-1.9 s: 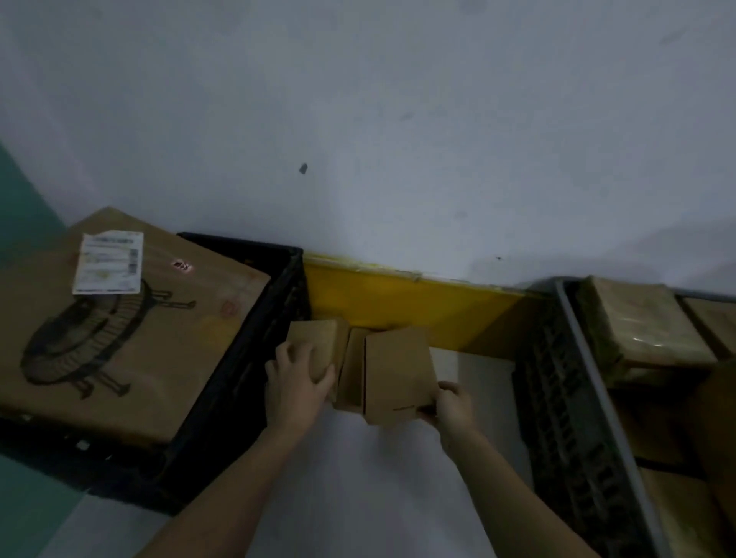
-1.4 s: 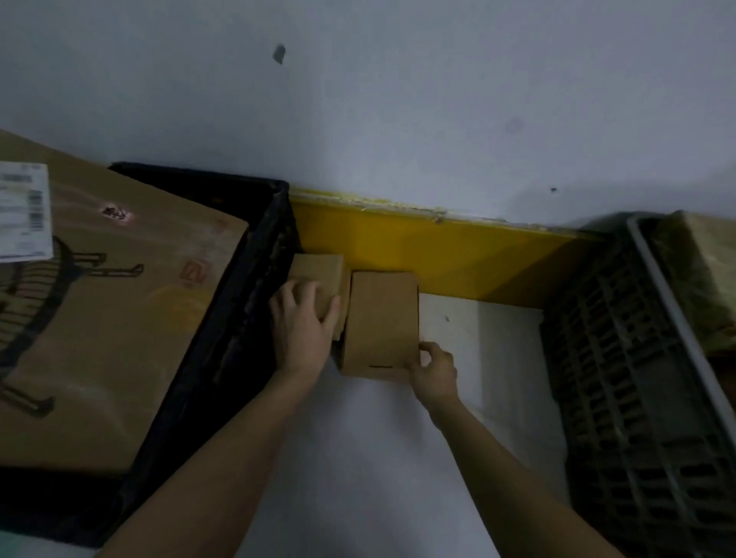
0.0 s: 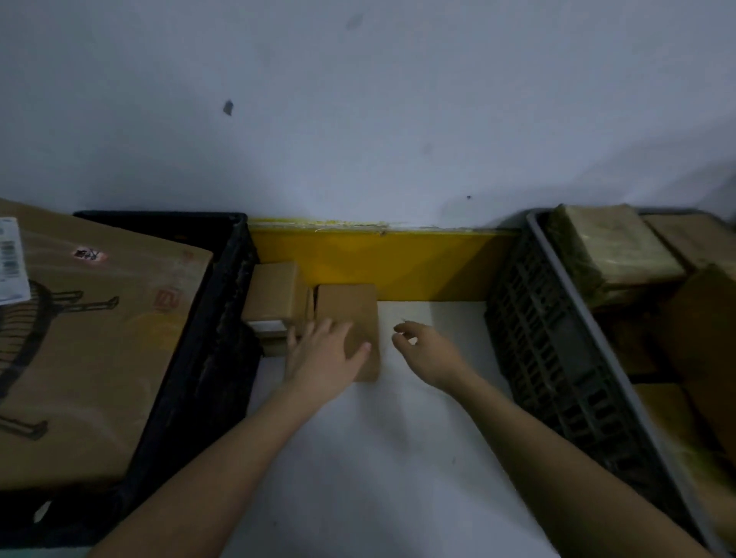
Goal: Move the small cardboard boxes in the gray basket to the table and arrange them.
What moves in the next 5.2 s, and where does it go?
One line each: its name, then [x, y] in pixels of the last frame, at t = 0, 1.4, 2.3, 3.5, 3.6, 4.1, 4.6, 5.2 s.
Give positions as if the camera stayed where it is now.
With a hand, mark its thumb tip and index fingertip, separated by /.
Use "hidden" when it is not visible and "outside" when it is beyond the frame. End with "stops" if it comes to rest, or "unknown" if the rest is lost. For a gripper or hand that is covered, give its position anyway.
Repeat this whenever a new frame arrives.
flat plain brown cardboard box: [347, 328] [352, 348] stops
box wrapped in yellow tape: [701, 351] [697, 351] [585, 166] [460, 306] [459, 307] [449, 332] [438, 341] [449, 335]
small box covered in clear tape: [612, 251] [612, 251] [612, 251] [628, 241] [644, 224] [565, 237] [491, 279] [473, 315]
left hand: [367, 338]/[349, 316] outside outside/[650, 208] [475, 330]/[441, 312] [473, 333]/[438, 313] [456, 344]/[420, 333] [437, 340]/[395, 319] [401, 389]/[374, 368]
right hand: [392, 331]/[395, 325] outside outside [670, 262]/[686, 256] [690, 248]/[701, 245] [618, 274]/[626, 252] [529, 309]/[548, 277] [517, 339]/[525, 301]

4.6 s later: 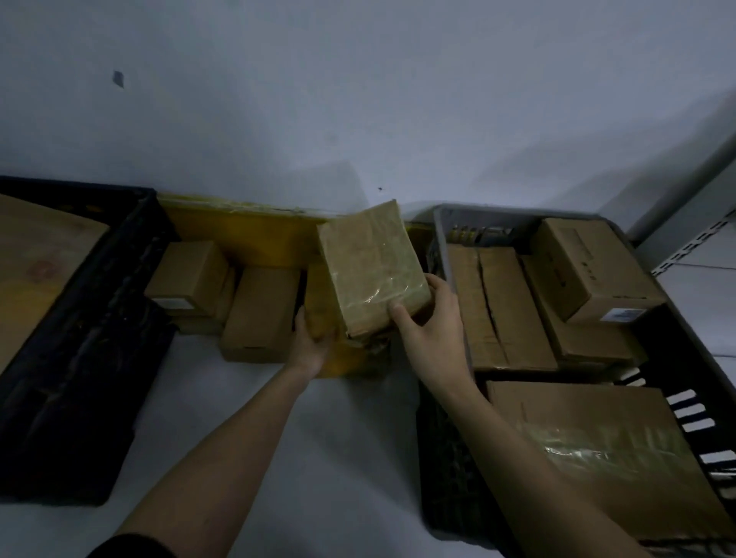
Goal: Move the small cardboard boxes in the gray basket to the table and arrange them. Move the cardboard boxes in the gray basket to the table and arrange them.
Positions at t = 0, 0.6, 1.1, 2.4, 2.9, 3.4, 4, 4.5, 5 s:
small box covered in clear tape: [374, 270] [350, 307] [280, 306] [254, 285] stops
cardboard box with black printed text: [596, 272] [596, 272] [596, 272] [596, 272] [596, 272] [596, 272] [613, 270] [544, 264] [556, 267]
plain cardboard box with taped corner: [581, 334] [581, 334] [581, 334] [581, 334] [581, 334] [581, 334] [581, 334] [581, 334] [589, 309]
left hand: [337, 327]/[303, 304] [270, 370]/[254, 349] [157, 350]/[151, 316] [163, 316]/[157, 287] [502, 319]/[500, 285] [605, 295]/[563, 277] [617, 276]/[575, 255] [543, 308]/[490, 266] [552, 328]/[502, 279]
right hand: [394, 301]/[421, 271] [373, 328]/[395, 293] [297, 320]/[318, 310] [318, 288]/[315, 279] [603, 314]/[592, 302] [683, 341]/[681, 343] [692, 338]/[688, 324] [616, 343]/[638, 335] [611, 339]/[655, 340]

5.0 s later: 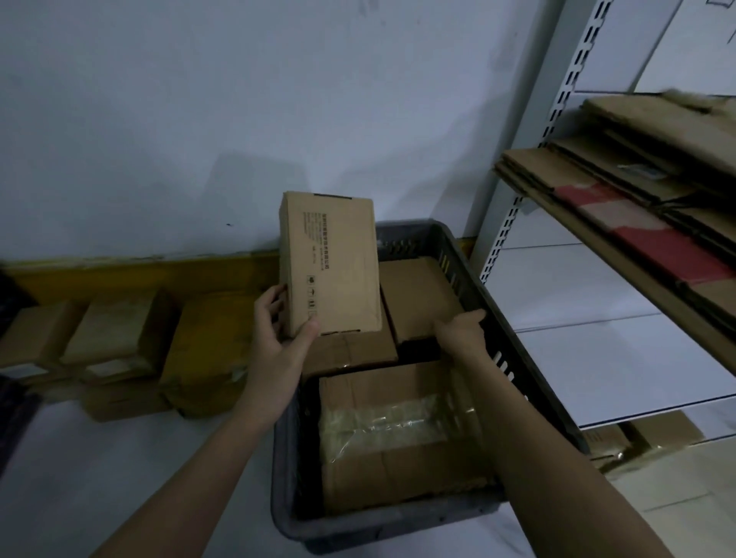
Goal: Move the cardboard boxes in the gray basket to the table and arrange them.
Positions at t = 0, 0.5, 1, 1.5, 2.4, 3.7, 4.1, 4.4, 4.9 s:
cardboard box with black printed text: [330, 265] [337, 270] [340, 270] [338, 271] [136, 279] [51, 465] [50, 464] [48, 471] [40, 465]
plain cardboard box with taped corner: [420, 299] [421, 291] [422, 288] [418, 287] [328, 206] [176, 317] [181, 321] stops
left hand: [321, 316]/[285, 283] [324, 322]/[292, 283] [324, 322]/[296, 284] [324, 319]/[295, 283] [106, 328]/[81, 324] outside [24, 527]/[47, 490] [29, 534]/[45, 501] [32, 512]/[28, 508]
right hand: [437, 321]/[478, 315] [412, 310]/[454, 325] [420, 297]/[470, 307] [433, 295]/[464, 297] [365, 242]/[389, 238] [141, 341]/[173, 323] [104, 504]/[116, 464] [125, 526]/[134, 467] [116, 488]/[136, 457]

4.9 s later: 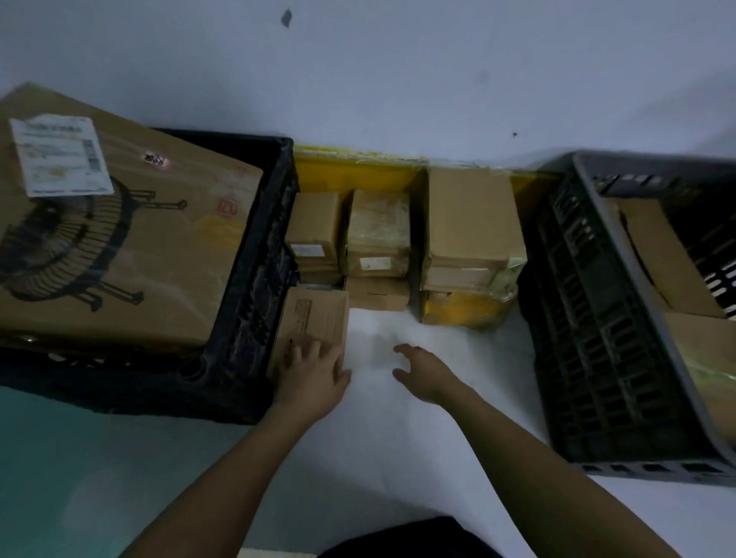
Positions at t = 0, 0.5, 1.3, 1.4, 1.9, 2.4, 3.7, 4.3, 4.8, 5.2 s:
large box with greenish tape and red characters: [707, 374] [707, 374] [716, 376] outside outside outside [567, 145] [462, 228] [346, 384] [382, 442]
long cardboard box with split top seam: [658, 255] [658, 255] [658, 255] [658, 255] [658, 255] [658, 255] [669, 268] outside outside [562, 509]
left hand: [346, 370]/[334, 365] [526, 273]/[526, 271] [731, 348]/[686, 311] outside/[697, 310] outside outside [684, 147]/[600, 150] [531, 332]/[476, 327] [321, 520]/[299, 521] [352, 549]/[328, 512]
right hand: [393, 368]/[395, 345] [602, 280]/[584, 281] outside outside outside outside [717, 285]/[715, 283] outside outside outside

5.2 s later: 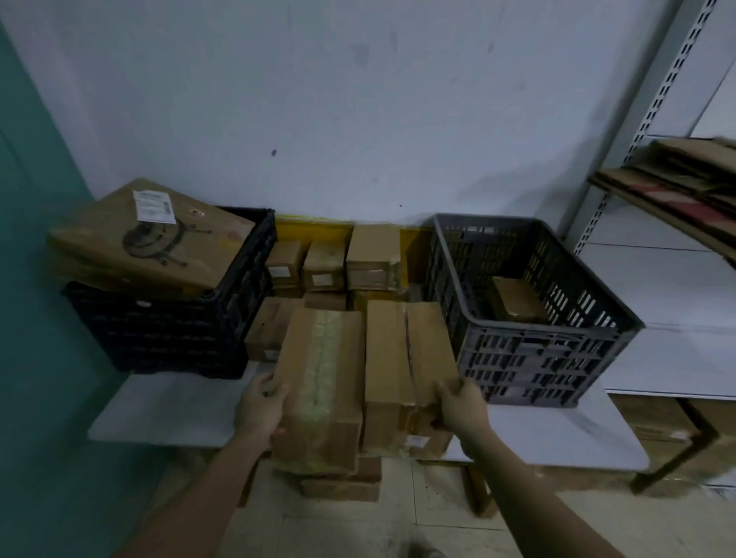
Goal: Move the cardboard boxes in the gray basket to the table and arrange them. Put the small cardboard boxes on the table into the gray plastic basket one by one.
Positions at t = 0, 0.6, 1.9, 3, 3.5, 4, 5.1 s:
large box with greenish tape and red characters: [320, 385] [325, 373] [326, 318] stops
long cardboard box with split top seam: [408, 374] [410, 371] [396, 309] [396, 309] [396, 309] [396, 309] hidden
small brown box with glossy taped ends: [516, 300] [516, 300] [516, 300] [500, 295] [505, 211] [418, 264] [408, 289]
left hand: [284, 380]/[273, 371] [331, 406]/[331, 362] [449, 276]/[448, 264] [480, 295]/[480, 293] [454, 214]/[458, 203] [347, 260]/[343, 256] [304, 244]/[299, 242]
right hand: [440, 383]/[449, 380] [380, 396]/[391, 370] [494, 284]/[490, 277] [513, 300]/[515, 304] [531, 220]/[525, 219] [442, 256]/[443, 260] [321, 240]/[323, 243]

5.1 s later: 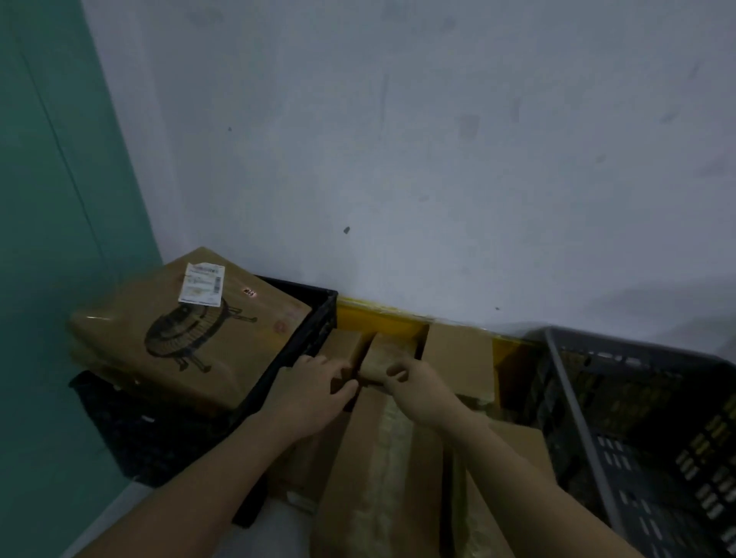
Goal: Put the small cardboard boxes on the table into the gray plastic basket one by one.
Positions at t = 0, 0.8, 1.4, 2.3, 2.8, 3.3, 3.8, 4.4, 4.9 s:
small cardboard box with handwritten shipping label: [343, 349] [346, 351] [351, 338] [464, 343] [476, 317] [559, 337] [625, 413] [572, 449] [550, 421]
left hand: [357, 378]/[352, 367] [315, 335]/[323, 310] [315, 332]/[320, 307] [460, 323]/[438, 306] [478, 293]/[452, 293] [532, 317]/[499, 307] [600, 382]/[564, 352] [573, 390]/[558, 341] [572, 391]/[555, 343]
right hand: [382, 372]/[384, 370] [334, 353]/[354, 357] [348, 338]/[361, 332] [468, 346]/[504, 329] [504, 335]/[525, 308] [547, 353]/[592, 322] [623, 441]/[673, 407] [591, 454]/[618, 448] [548, 433]/[560, 410]

